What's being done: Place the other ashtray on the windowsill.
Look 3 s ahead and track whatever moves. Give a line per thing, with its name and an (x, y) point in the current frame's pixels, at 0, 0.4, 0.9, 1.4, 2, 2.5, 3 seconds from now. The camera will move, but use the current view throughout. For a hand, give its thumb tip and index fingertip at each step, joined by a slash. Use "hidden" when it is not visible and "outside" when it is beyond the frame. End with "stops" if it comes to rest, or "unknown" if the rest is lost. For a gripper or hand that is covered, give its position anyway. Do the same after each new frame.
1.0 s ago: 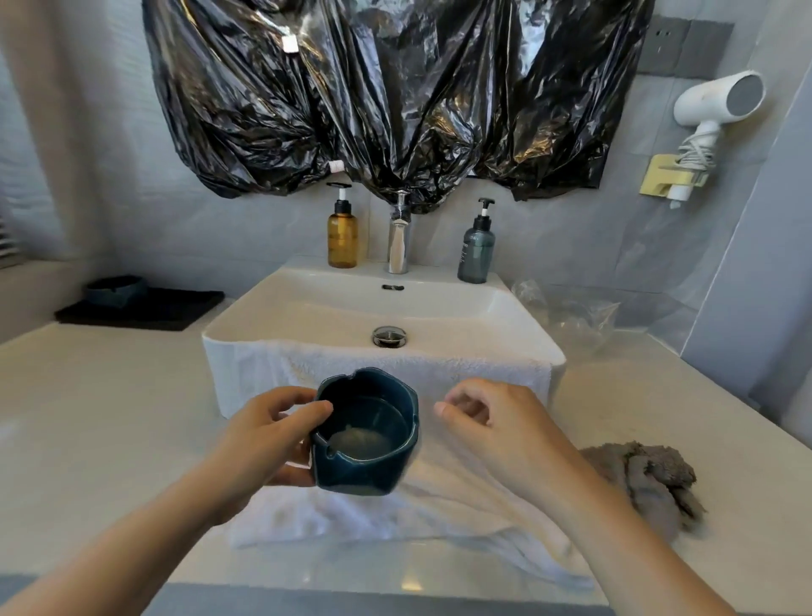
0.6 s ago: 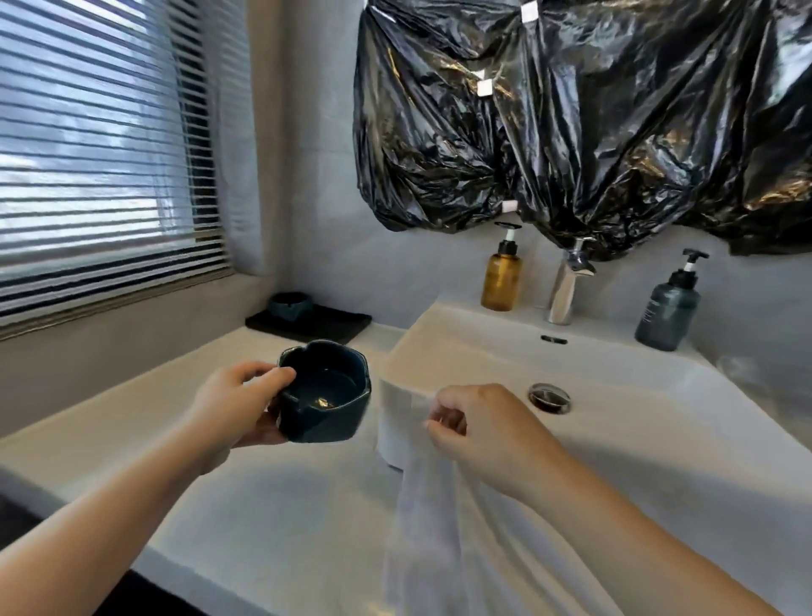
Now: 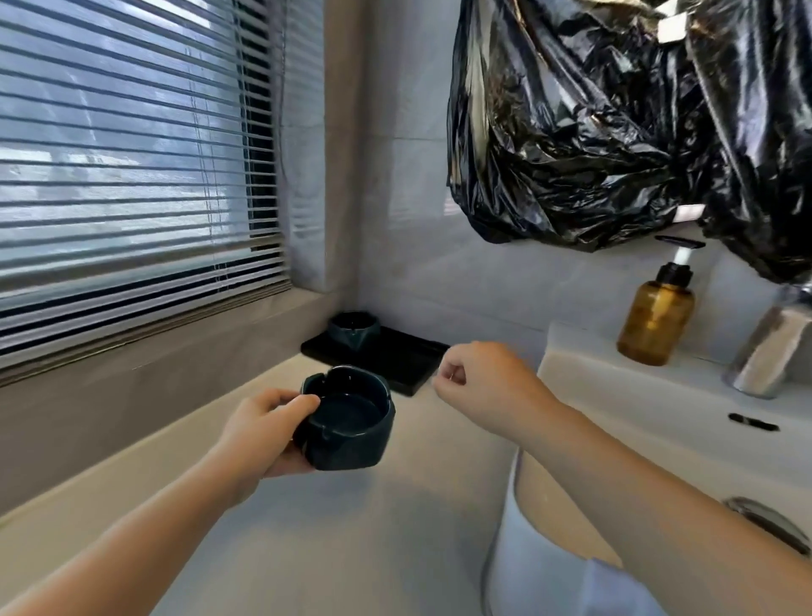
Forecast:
dark teal ceramic ashtray: (346, 418) (361, 385) (404, 332) (403, 346) stops
left hand: (317, 398)/(319, 401) (334, 375)/(337, 377) (384, 322)/(380, 329) (389, 335)/(377, 342) (388, 339)/(376, 350) (390, 381)/(392, 344) (398, 366)/(394, 332)
right hand: (439, 377)/(447, 391) (454, 381)/(462, 392) (455, 377)/(457, 384) (456, 379)/(460, 382) (454, 377)/(454, 376) (453, 378)/(452, 369) (453, 378)/(452, 366)

